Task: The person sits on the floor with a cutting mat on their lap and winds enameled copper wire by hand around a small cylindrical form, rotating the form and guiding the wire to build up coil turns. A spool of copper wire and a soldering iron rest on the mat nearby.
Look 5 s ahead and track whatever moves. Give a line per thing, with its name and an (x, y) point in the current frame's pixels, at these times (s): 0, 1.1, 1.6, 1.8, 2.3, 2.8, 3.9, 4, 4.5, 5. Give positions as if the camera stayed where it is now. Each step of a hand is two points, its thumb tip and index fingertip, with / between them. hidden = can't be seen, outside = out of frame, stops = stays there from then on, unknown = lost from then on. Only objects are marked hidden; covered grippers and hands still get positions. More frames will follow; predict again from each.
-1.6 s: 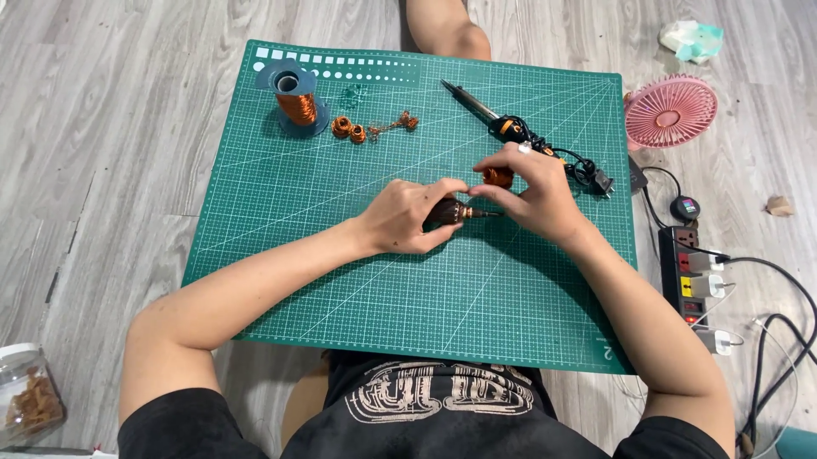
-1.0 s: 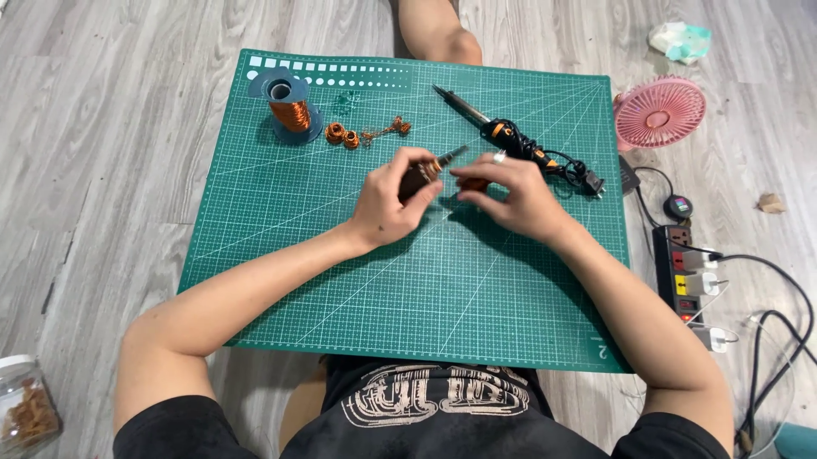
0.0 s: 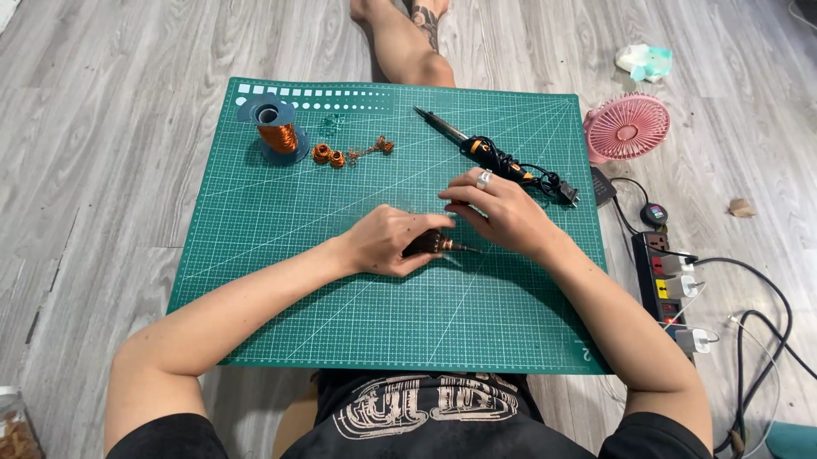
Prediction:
dark-handled screwdriver with copper windings: (435, 242) (425, 210) (434, 240) (422, 208) (409, 195) (429, 224) (407, 186) (408, 187) (425, 223) (430, 230)
small bundle of copper wire: hidden (452, 219) (457, 191) (460, 195) (445, 225) (463, 198) (441, 230) (444, 224) (455, 201) (466, 191)
left hand: (436, 251)/(450, 225) (428, 219)/(430, 197) (435, 248)/(446, 227) (433, 218)/(432, 197) (419, 202)/(416, 183) (432, 227)/(435, 212) (417, 195)/(410, 175) (417, 198)/(413, 176) (428, 230)/(432, 205) (432, 235)/(439, 216)
right hand: (450, 203)/(443, 195) (443, 228)/(435, 219) (442, 199)/(444, 173) (448, 198)/(445, 187) (434, 234)/(425, 224) (451, 205)/(448, 190) (436, 246)/(426, 227) (440, 240)/(431, 220) (443, 211)/(442, 197) (444, 201)/(447, 188)

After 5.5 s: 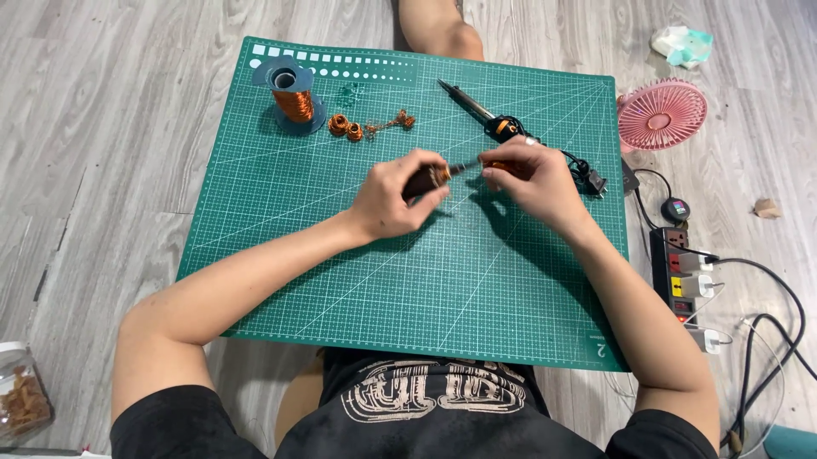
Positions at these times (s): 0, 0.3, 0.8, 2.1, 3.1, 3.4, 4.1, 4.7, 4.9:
dark-handled screwdriver with copper windings: (434, 176) (407, 140) (411, 141) (437, 175) (426, 157) (435, 174) (456, 212) (446, 187) (449, 197)
small bundle of copper wire: (503, 166) (497, 191) (495, 197) hidden (493, 194) hidden hidden hidden hidden
left hand: (448, 186)/(446, 164) (423, 146)/(416, 132) (427, 147)/(419, 133) (445, 184)/(446, 165) (441, 165)/(433, 146) (444, 182)/(444, 160) (457, 217)/(466, 199) (456, 202)/(458, 181) (458, 208)/(459, 192)
right hand: (487, 172)/(482, 158) (492, 197)/(465, 174) (473, 195)/(454, 193) (472, 194)/(457, 197) (467, 192)/(458, 187) (468, 191)/(455, 195) (500, 162)/(481, 165) (450, 240)/(448, 243) (453, 234)/(445, 237)

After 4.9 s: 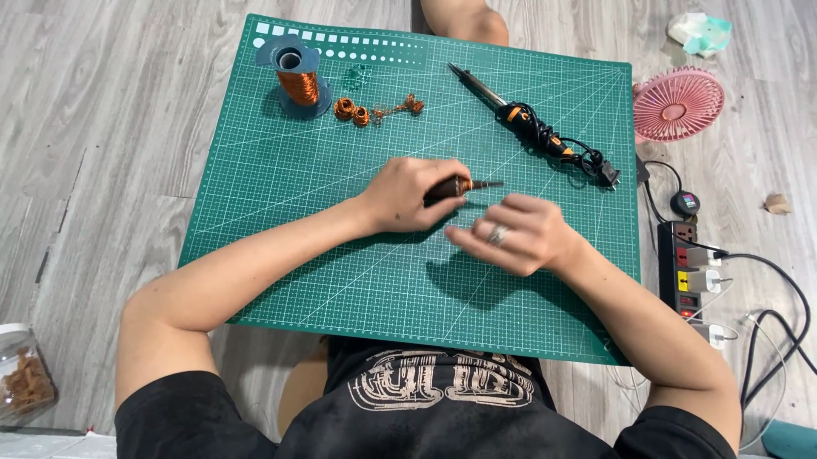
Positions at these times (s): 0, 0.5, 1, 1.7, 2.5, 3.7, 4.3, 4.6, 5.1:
dark-handled screwdriver with copper windings: (456, 187) (462, 214) (451, 194) (445, 166) (443, 166) (457, 196) (455, 191) (456, 190) (456, 197)
left hand: (465, 200)/(467, 182) (463, 219)/(476, 201) (460, 203)/(466, 180) (453, 176)/(455, 154) (453, 179)/(455, 151) (463, 207)/(469, 171) (457, 198)/(464, 178) (459, 195)/(467, 176) (459, 204)/(466, 181)
right hand: (460, 226)/(452, 229) (496, 161)/(492, 158) (480, 187)/(471, 190) (473, 192)/(465, 188) (477, 188)/(468, 190) (488, 168)/(486, 170) (489, 169)/(474, 179) (481, 174)/(480, 175) (485, 164)/(483, 166)

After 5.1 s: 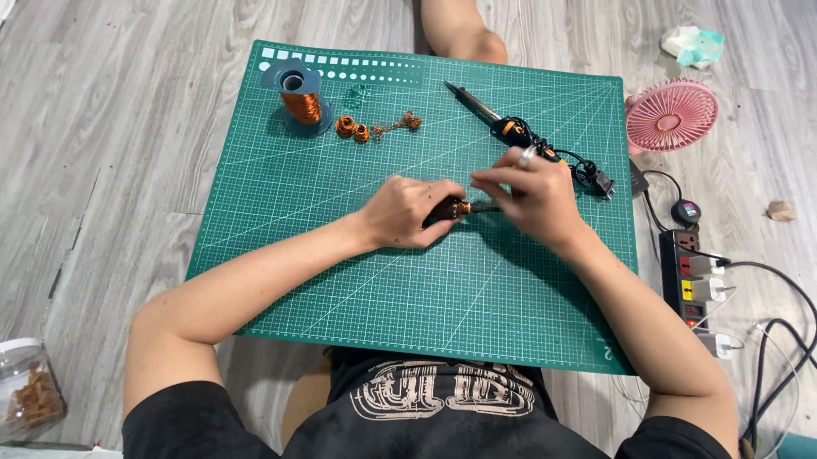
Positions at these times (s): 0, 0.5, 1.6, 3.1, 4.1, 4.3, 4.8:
dark-handled screwdriver with copper windings: (453, 209) (439, 175) (452, 212) (456, 213) (457, 217) (452, 198) (454, 195)
left hand: (456, 216)/(462, 194) (446, 187)/(446, 164) (454, 220)/(461, 192) (461, 222)/(471, 197) (461, 222)/(477, 200) (456, 205)/(462, 183) (456, 203)/(461, 182)
right hand: (479, 177)/(477, 179) (469, 200)/(464, 203) (478, 179)/(478, 181) (482, 185)/(481, 182) (481, 187)/(479, 185) (477, 199)/(477, 193) (477, 200)/(468, 202)

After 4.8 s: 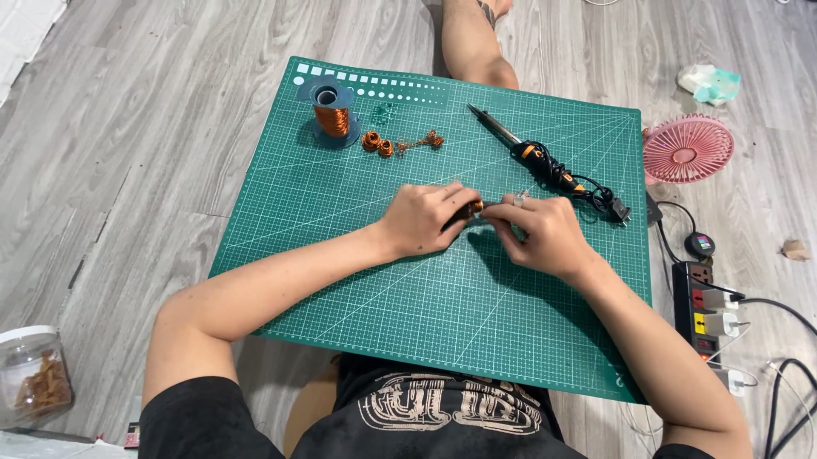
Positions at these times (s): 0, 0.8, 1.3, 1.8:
dark-handled screwdriver with copper windings: (470, 208) (462, 191) (469, 216) (471, 217)
left hand: (472, 215)/(478, 195) (470, 201)/(472, 180) (472, 221)/(484, 203) (470, 225)/(479, 207)
right hand: (494, 213)/(485, 215) (489, 211)/(486, 215) (497, 192)/(498, 194) (500, 202)/(494, 203)

